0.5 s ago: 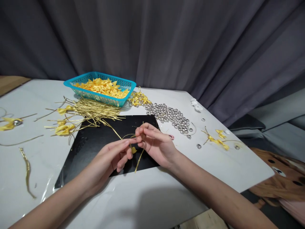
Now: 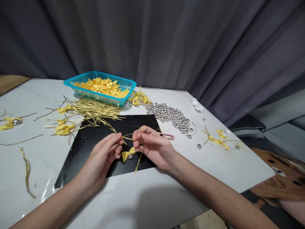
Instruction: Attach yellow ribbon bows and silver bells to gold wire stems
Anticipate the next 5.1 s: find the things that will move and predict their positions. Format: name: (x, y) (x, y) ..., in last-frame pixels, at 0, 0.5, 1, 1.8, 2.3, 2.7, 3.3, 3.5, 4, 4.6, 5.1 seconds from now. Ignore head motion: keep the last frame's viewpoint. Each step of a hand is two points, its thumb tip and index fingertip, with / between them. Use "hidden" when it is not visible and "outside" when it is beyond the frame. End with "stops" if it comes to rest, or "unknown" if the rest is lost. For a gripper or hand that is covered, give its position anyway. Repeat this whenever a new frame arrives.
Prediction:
yellow ribbon bow with silver bell: (129, 154) (129, 154) (129, 154) (129, 154) (129, 154) (129, 154) (129, 154) (129, 154) (129, 154) (131, 153) (135, 145)
thin gold wire stem: (128, 139) (121, 145) (122, 143) (129, 142) (130, 144) (129, 145) (128, 142) (128, 143) (128, 144) (149, 127) (142, 132)
left hand: (124, 133)/(123, 139) (114, 139)/(109, 142) (116, 135)/(108, 140) (122, 132)/(123, 136) (129, 140)/(125, 153) (129, 140)/(125, 154) (127, 138)/(123, 149) (127, 138)/(122, 149) (129, 139)/(124, 151) (132, 150)/(128, 145) (134, 147)/(132, 147)
right hand: (142, 135)/(141, 136) (137, 140)/(136, 141) (136, 139)/(136, 140) (137, 132)/(137, 134) (134, 141)/(136, 142) (128, 144)/(133, 147) (131, 140)/(130, 140) (131, 141)/(129, 141) (128, 143)/(128, 144) (149, 126)/(152, 130) (145, 131)/(146, 135)

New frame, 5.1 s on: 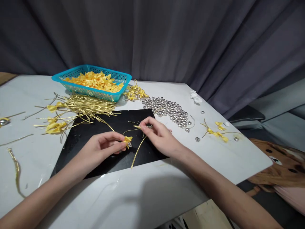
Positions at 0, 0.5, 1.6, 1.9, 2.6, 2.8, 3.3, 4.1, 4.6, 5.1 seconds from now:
yellow ribbon bow with silver bell: (128, 141) (123, 150) (127, 141) (124, 137) (124, 136) (122, 137) (125, 141) (124, 141) (126, 144) (123, 138)
thin gold wire stem: (137, 127) (127, 136) (131, 134) (131, 137) (130, 137) (132, 131) (131, 134) (131, 132) (129, 138) (128, 130)
left hand: (128, 144)/(126, 143) (126, 143)/(124, 145) (127, 145)/(125, 132) (127, 141)/(122, 131) (125, 140)/(122, 128) (123, 140)/(121, 127) (125, 144)/(125, 130) (122, 144)/(122, 132) (127, 145)/(121, 150) (123, 139)/(122, 144)
right hand: (140, 126)/(141, 130) (130, 138)/(131, 140) (133, 133)/(133, 136) (131, 137)/(133, 140) (129, 141)/(130, 144) (136, 131)/(136, 135) (133, 136)/(133, 138) (136, 133)/(137, 137) (135, 139)/(136, 142) (132, 143)/(134, 146)

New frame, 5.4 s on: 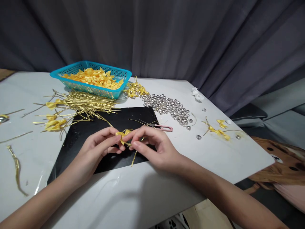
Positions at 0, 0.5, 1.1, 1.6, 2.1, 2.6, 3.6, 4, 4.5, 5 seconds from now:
yellow ribbon bow with silver bell: (124, 136) (127, 140) (133, 146) (130, 144) (128, 143) (124, 140) (126, 142) (127, 147) (124, 140) (118, 136)
thin gold wire stem: (129, 131) (133, 129) (134, 127) (135, 126) (134, 123) (142, 123) (137, 129) (136, 126) (138, 133) (139, 128)
left hand: (124, 136)/(122, 141) (124, 140)/(122, 144) (134, 149)/(133, 144) (133, 141)/(131, 143) (132, 141)/(129, 140) (127, 139)/(125, 139) (128, 139)/(125, 141) (130, 144)/(128, 145) (123, 140)/(123, 140) (117, 135)/(117, 136)
right hand: (133, 141)/(135, 145) (135, 129)/(137, 134) (135, 132)/(137, 136) (135, 134)/(137, 139) (136, 129)/(138, 127) (134, 130)/(132, 138) (135, 136)/(137, 140) (133, 143)/(135, 146) (145, 127)/(140, 128) (165, 108)/(162, 108)

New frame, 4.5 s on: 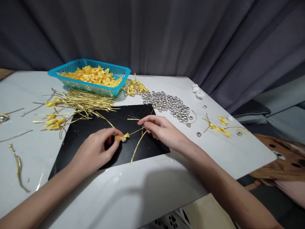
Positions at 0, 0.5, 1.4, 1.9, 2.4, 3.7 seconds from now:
yellow ribbon bow with silver bell: (123, 137) (117, 134) (126, 130) (130, 135) (128, 136) (126, 131)
thin gold wire stem: (137, 130) (138, 126) (140, 120) (141, 123) (133, 120) (137, 126)
left hand: (122, 138)/(122, 138) (116, 133)/(116, 134) (122, 130)/(120, 132) (126, 135)/(124, 135) (130, 139)/(126, 132) (128, 134)/(123, 129)
right hand: (144, 124)/(139, 125) (164, 105)/(161, 106) (132, 133)/(135, 135) (127, 135)/(129, 140) (125, 135)/(130, 139) (139, 121)/(141, 125)

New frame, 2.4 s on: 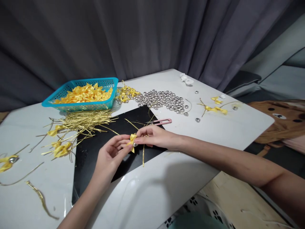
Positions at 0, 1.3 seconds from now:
thin gold wire stem: (133, 126) (138, 130)
right hand: (130, 141)/(135, 144) (139, 125)/(141, 128)

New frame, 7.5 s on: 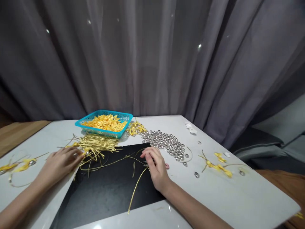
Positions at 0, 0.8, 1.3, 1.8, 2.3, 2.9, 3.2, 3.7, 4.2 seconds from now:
yellow ribbon bow with silver bell: (85, 151) (80, 152) (81, 156) (72, 150) (94, 161) (106, 174) (108, 178) (109, 177) (108, 180)
thin gold wire stem: (114, 162) (88, 160) (112, 160) (115, 154) (122, 175) (117, 208) (118, 208) (117, 205) (116, 203)
left hand: (83, 155)/(81, 156) (79, 155)/(76, 156) (79, 157)/(78, 155) (72, 153)/(70, 153) (93, 161)/(95, 160) (106, 175)/(105, 175) (109, 176)/(108, 174) (108, 175)/(107, 178) (108, 177)/(104, 177)
right hand: (147, 152)/(142, 159) (80, 163)/(81, 167) (125, 165)/(127, 170) (149, 156)/(149, 159) (136, 169)/(130, 169) (117, 173)/(108, 169) (116, 177)/(112, 179) (112, 175)/(116, 177) (108, 183)/(111, 182)

